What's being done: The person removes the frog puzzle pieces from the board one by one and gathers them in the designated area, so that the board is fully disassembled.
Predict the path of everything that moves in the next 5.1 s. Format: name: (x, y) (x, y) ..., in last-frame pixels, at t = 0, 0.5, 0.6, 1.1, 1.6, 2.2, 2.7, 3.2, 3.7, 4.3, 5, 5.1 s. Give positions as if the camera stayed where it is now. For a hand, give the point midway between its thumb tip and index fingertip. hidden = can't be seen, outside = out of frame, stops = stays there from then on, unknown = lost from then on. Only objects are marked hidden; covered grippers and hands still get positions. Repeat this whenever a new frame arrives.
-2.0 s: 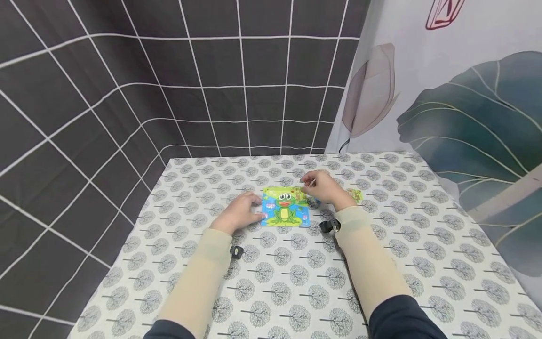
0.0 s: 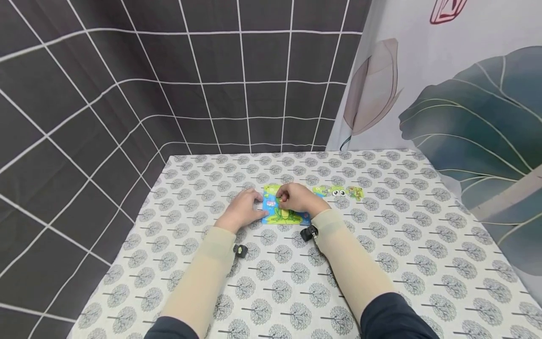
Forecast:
blue jigsaw piece with pink lotus: (271, 202) (272, 202) (273, 202) (272, 201) (272, 201) (273, 201) (278, 199) (289, 198) (302, 198) (315, 198) (318, 201) (318, 201)
right hand: (281, 203) (282, 202) (282, 202) (283, 201) (285, 201) (285, 199) (290, 196) (302, 197) (314, 196) (326, 197) (332, 201) (331, 202)

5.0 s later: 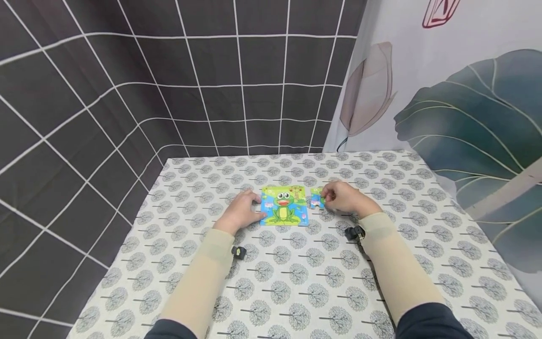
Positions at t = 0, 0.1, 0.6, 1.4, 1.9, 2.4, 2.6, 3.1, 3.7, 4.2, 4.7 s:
right hand: (329, 202) (329, 203) (331, 206) (332, 206) (332, 206) (329, 200) (326, 199) (313, 196) (299, 201) (294, 205) (291, 204)

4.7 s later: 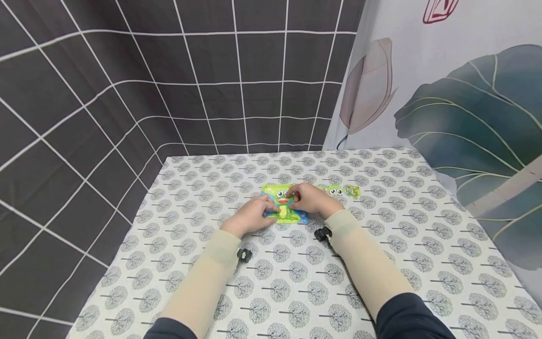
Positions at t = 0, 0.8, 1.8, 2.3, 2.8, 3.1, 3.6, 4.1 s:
jigsaw piece with frog mouth and chest: (284, 202) (284, 203) (283, 202) (283, 202) (285, 202) (286, 201) (294, 201) (306, 201)
right hand: (291, 203) (291, 203) (294, 199) (294, 199) (295, 199) (296, 198) (303, 198) (315, 199)

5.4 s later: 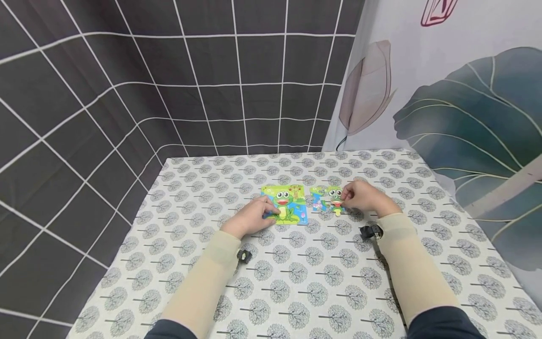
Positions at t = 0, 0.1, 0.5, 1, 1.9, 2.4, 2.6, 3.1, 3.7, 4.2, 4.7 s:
left hand: (282, 219) (282, 219) (282, 218) (282, 218) (282, 218) (282, 218) (282, 218) (287, 218) (297, 220) stops
right hand: (348, 204) (348, 205) (349, 206) (348, 206) (348, 205) (346, 202) (341, 200) (324, 203) (309, 203) (305, 201) (304, 203)

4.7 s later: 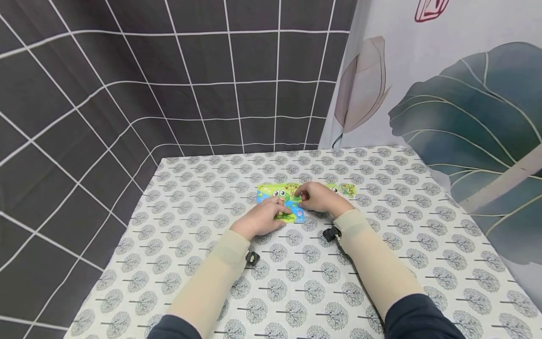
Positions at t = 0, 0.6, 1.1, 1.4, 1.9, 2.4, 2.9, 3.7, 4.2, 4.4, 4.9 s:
blue and green jigsaw piece: (294, 202) (292, 203) (291, 202) (291, 201) (291, 201) (292, 200) (300, 201) (324, 200) (339, 202) (344, 202) (352, 203)
right hand: (301, 202) (301, 200) (300, 198) (300, 198) (300, 198) (302, 196) (310, 195) (335, 196) (350, 197) (355, 197) (362, 199)

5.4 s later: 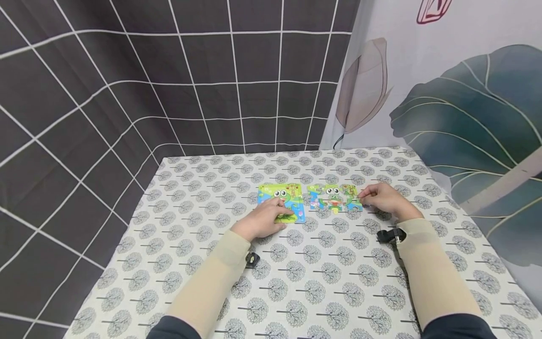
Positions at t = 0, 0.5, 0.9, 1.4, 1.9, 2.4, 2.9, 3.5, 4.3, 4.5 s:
left hand: (295, 221) (294, 221) (295, 221) (294, 220) (284, 213) (269, 210) stops
right hand: (364, 200) (364, 200) (364, 200) (362, 198) (347, 194) (320, 193) (297, 198) (281, 205) (274, 212) (275, 214)

